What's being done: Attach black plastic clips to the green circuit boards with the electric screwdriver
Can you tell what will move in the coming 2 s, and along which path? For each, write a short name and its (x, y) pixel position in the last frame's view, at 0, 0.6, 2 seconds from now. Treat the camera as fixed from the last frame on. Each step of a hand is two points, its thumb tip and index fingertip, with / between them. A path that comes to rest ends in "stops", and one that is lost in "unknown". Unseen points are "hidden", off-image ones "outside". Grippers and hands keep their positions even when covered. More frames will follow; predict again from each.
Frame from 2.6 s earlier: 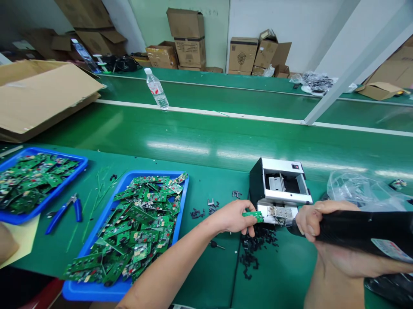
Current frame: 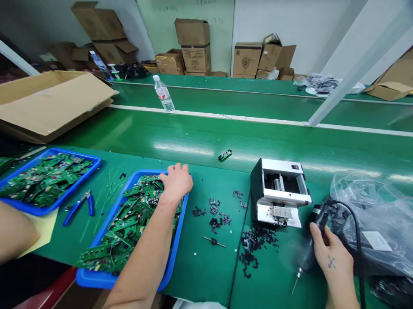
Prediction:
left hand: (189, 174)/(189, 167) (178, 184)/(176, 183) (253, 233)/(256, 236)
right hand: (312, 224)/(316, 227) (230, 228)/(224, 222) (265, 241)/(259, 236)

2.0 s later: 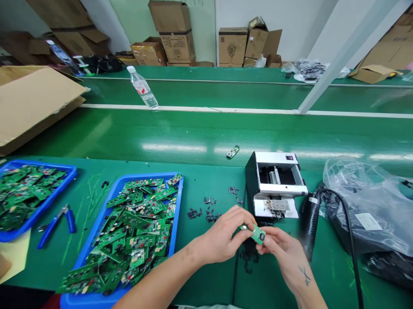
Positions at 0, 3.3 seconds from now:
green circuit board: (256, 233) (251, 212)
black plastic clip: (261, 236) (259, 212)
left hand: (251, 231)/(255, 233) (256, 214)/(252, 212)

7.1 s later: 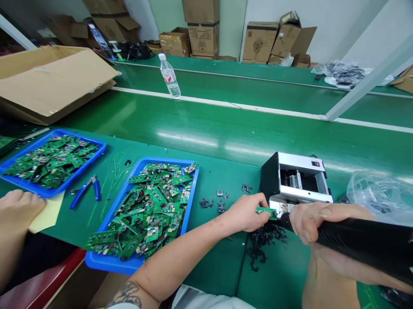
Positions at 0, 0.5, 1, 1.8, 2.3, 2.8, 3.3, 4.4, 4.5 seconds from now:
black electric screwdriver: (354, 239) (331, 241) (325, 242) (330, 240) (330, 240) (330, 240) (330, 240) hidden hidden
green circuit board: (266, 212) (264, 211) (264, 202) (252, 238) (265, 252) (264, 256) (259, 232) (265, 211) (264, 211)
black plastic clip: hidden hidden hidden (266, 255) (274, 256) (274, 263) (267, 236) (272, 214) (271, 214)
left hand: (269, 214)/(267, 213) (265, 211)/(263, 209) (267, 202)/(264, 195) (263, 240)/(259, 230) (271, 258)/(284, 249) (270, 262)/(277, 262) (267, 237)/(268, 235) (272, 214)/(265, 211) (272, 213)/(266, 212)

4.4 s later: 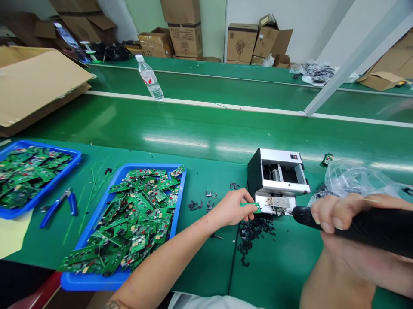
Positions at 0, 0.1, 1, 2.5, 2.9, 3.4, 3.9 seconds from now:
black electric screwdriver: hidden hidden hidden (361, 221) (357, 231) (355, 228) (339, 232)

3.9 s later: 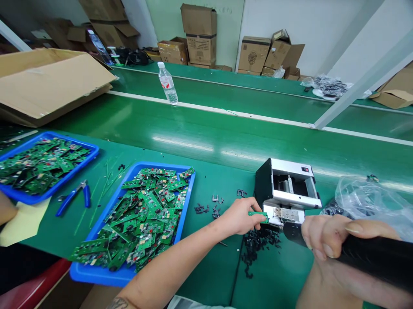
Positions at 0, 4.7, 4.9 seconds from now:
black electric screwdriver: (355, 251) (322, 235) (322, 235)
green circuit board: (259, 217) (277, 148) (277, 148)

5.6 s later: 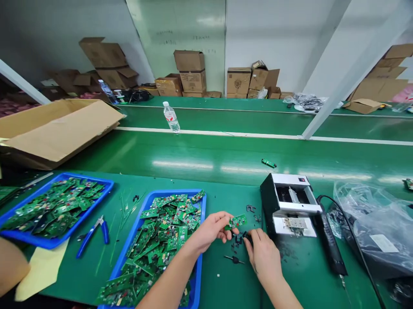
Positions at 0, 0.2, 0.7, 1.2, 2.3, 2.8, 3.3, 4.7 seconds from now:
green circuit board: (236, 222) (235, 224) (250, 241) (268, 258) (268, 263) (269, 263) (269, 263) (266, 233)
black plastic clip: hidden hidden (261, 241) (278, 260) (278, 265) (279, 266) (279, 266) (274, 234)
left hand: (233, 215)/(233, 220) (234, 223)/(233, 223) (254, 245)/(255, 240) (276, 259)/(275, 257) (273, 263)/(273, 261) (273, 263)/(273, 261) (273, 263)/(273, 262) (270, 230)/(269, 233)
right hand: (247, 236)/(248, 239) (246, 237)/(246, 240) (269, 249)/(258, 238) (282, 259)/(275, 259) (281, 257)/(281, 270) (280, 258)/(281, 274) (281, 258)/(281, 274) (322, 231)/(329, 227)

